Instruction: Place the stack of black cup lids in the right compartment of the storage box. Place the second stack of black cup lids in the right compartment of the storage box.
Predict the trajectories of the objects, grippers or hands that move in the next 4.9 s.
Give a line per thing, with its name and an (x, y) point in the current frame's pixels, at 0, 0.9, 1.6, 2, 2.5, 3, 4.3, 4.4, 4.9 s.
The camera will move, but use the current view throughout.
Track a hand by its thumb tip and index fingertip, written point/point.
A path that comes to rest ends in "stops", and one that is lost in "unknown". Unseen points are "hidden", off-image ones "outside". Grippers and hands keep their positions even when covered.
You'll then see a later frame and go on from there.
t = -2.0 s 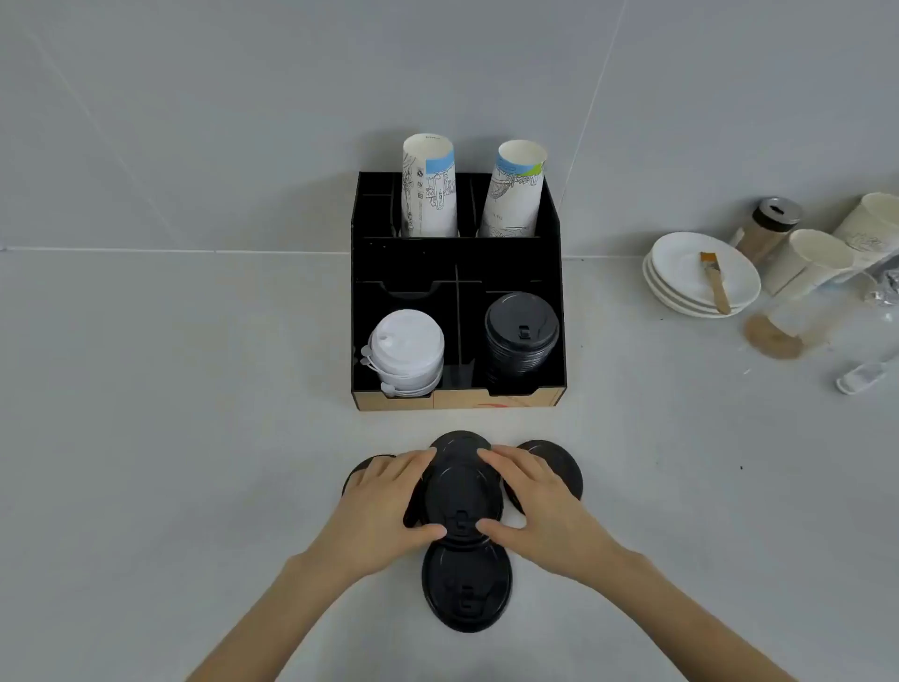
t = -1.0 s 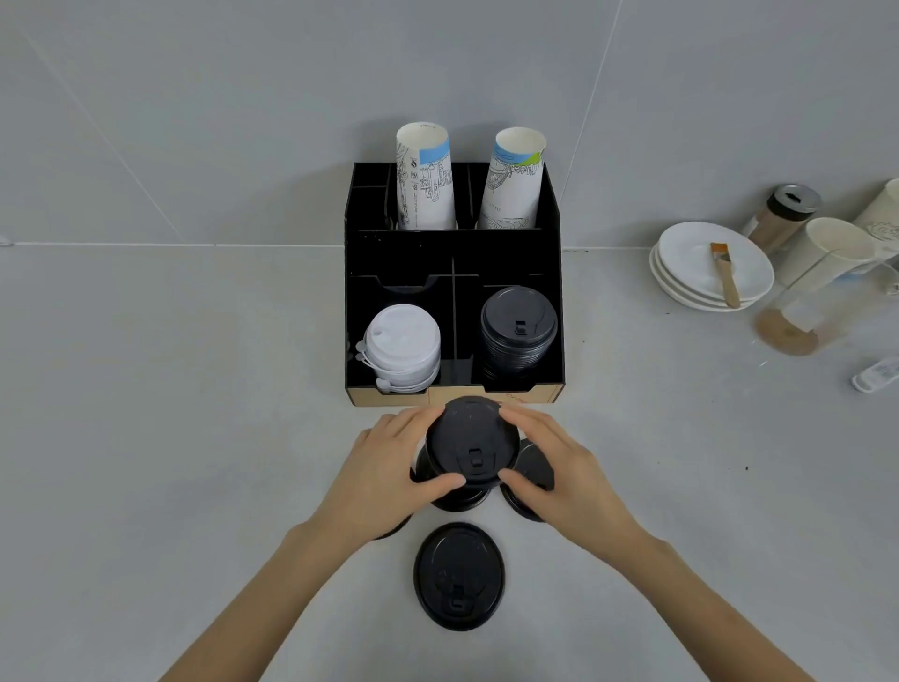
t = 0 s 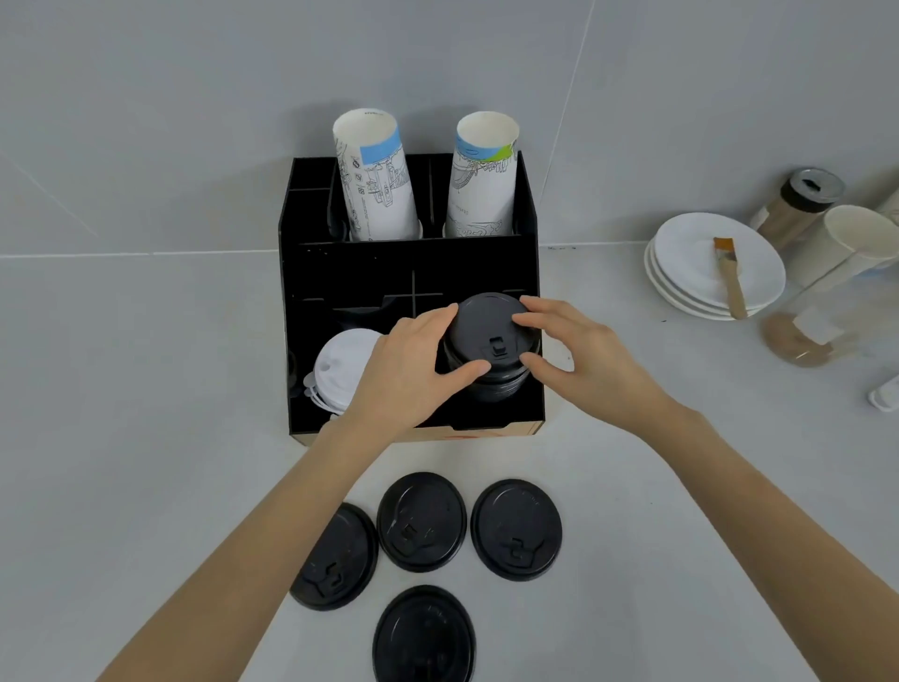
stack of black cup lids: (421, 520) (421, 520) (421, 520) (421, 520) (421, 520) (424, 515) (483, 357) (490, 339) (493, 343)
left hand: (486, 361)/(454, 296) (484, 368)/(463, 311) (481, 370)/(463, 314) (444, 396)/(435, 344) (402, 517)/(390, 446) (394, 533)/(397, 466) (467, 386)/(445, 325) (474, 370)/(453, 312) (481, 365)/(460, 315)
right hand: (522, 352)/(510, 312) (515, 374)/(509, 339) (513, 376)/(507, 344) (483, 404)/(475, 368) (429, 538)/(435, 467) (431, 553)/(445, 478) (505, 389)/(503, 319) (511, 374)/(509, 307) (511, 370)/(509, 313)

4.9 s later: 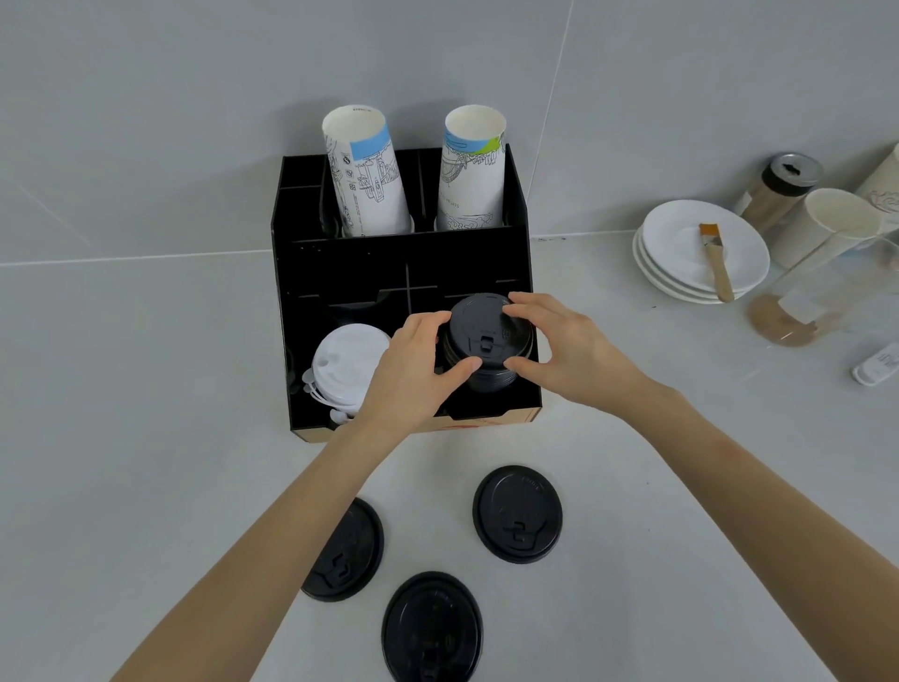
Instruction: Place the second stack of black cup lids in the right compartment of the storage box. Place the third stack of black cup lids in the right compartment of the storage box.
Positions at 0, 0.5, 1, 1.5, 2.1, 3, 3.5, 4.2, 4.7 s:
stack of black cup lids: (517, 513) (517, 513) (517, 513) (517, 513) (522, 521) (514, 414) (490, 324) (488, 332) (489, 335)
left hand: (477, 353)/(454, 306) (471, 355)/(451, 311) (463, 368)/(445, 317) (493, 495)/(484, 433) (506, 538)/(498, 464) (499, 429)/(482, 359) (470, 350)/(459, 292) (473, 358)/(464, 302) (471, 360)/(463, 303)
right hand: (506, 356)/(503, 302) (505, 356)/(497, 306) (511, 370)/(509, 310) (546, 484)/(545, 424) (536, 541)/(536, 474) (535, 429)/(532, 361) (513, 350)/(511, 295) (508, 358)/(510, 305) (509, 365)/(512, 312)

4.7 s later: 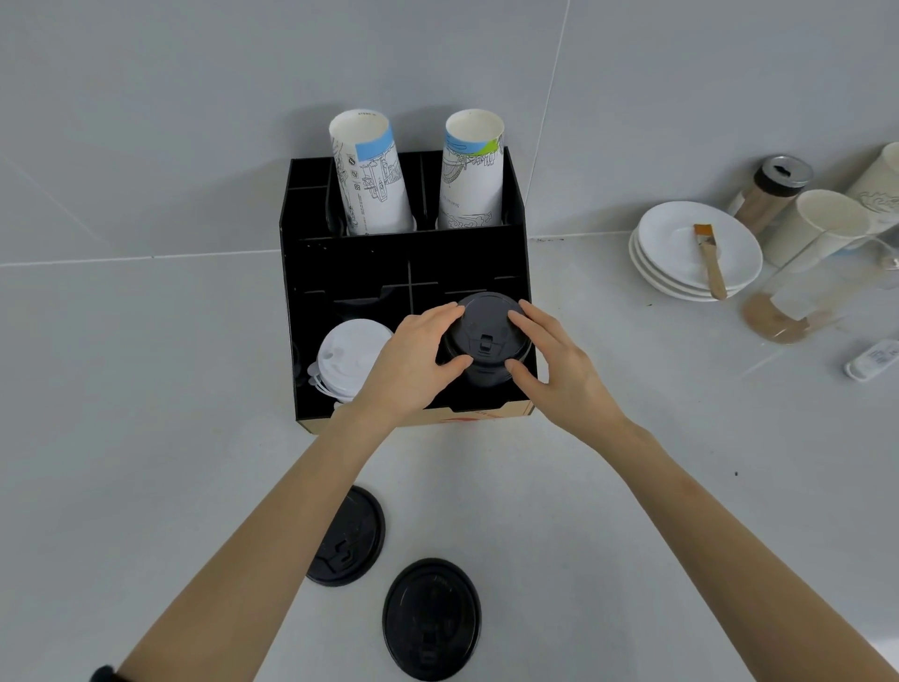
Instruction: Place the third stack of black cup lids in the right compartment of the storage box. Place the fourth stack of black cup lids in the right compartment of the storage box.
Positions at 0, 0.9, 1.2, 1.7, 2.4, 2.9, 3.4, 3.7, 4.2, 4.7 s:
stack of black cup lids: (347, 537) (347, 537) (347, 537) (347, 537) (340, 529) (379, 465) (445, 376) (471, 339) (488, 322) (487, 326)
left hand: (471, 353)/(463, 298) (421, 372)/(416, 322) (351, 447)/(347, 394) (307, 542)/(294, 486) (326, 564)/(307, 489) (359, 494)/(349, 425) (429, 412)/(419, 336) (453, 365)/(444, 297) (467, 344)/(461, 289) (468, 348)/(462, 292)
right hand: (507, 357)/(510, 307) (458, 379)/(454, 325) (399, 458)/(384, 400) (367, 533)/(346, 469) (368, 540)/(350, 475) (408, 486)/(392, 422) (475, 409)/(468, 342) (498, 372)/(495, 309) (510, 348)/(513, 296) (507, 354)/(514, 308)

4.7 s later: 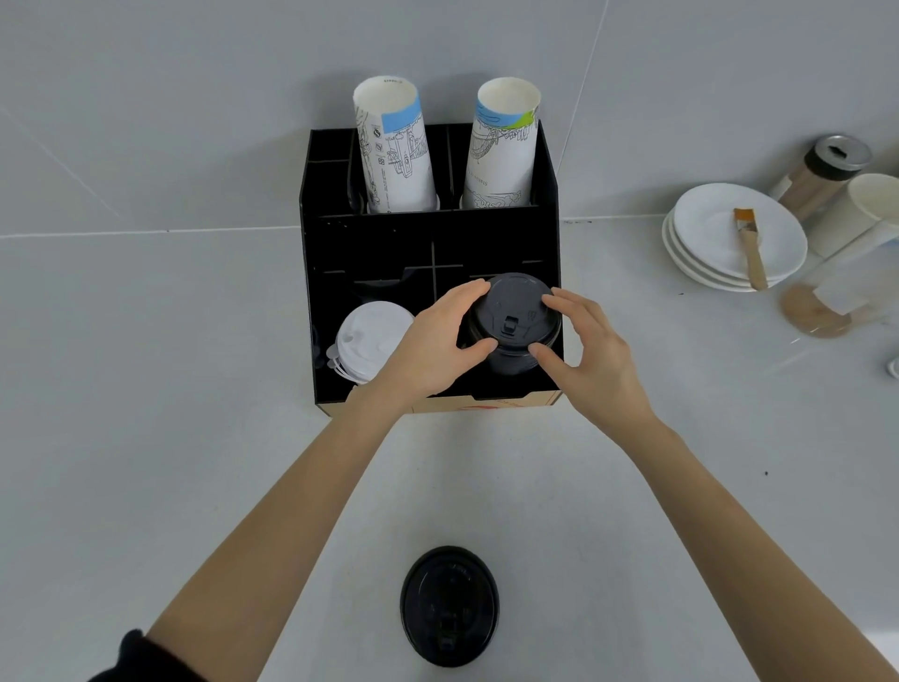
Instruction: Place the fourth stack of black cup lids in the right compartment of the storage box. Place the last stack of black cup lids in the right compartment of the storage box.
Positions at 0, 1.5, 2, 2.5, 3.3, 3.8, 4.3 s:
stack of black cup lids: (449, 606) (449, 606) (449, 607) (463, 555) (500, 382) (514, 304) (515, 309)
left hand: (494, 335)/(489, 276) (423, 611)/(422, 528) (426, 667)/(437, 555) (447, 608)/(446, 512) (473, 413)/(477, 341) (485, 328)/(489, 272) (495, 333)/(494, 278)
right hand: (535, 343)/(543, 295) (489, 610)/(484, 528) (472, 639)/(457, 559) (494, 589)/(477, 510) (522, 419)/(520, 349) (534, 338)/(539, 277) (529, 336)/(541, 279)

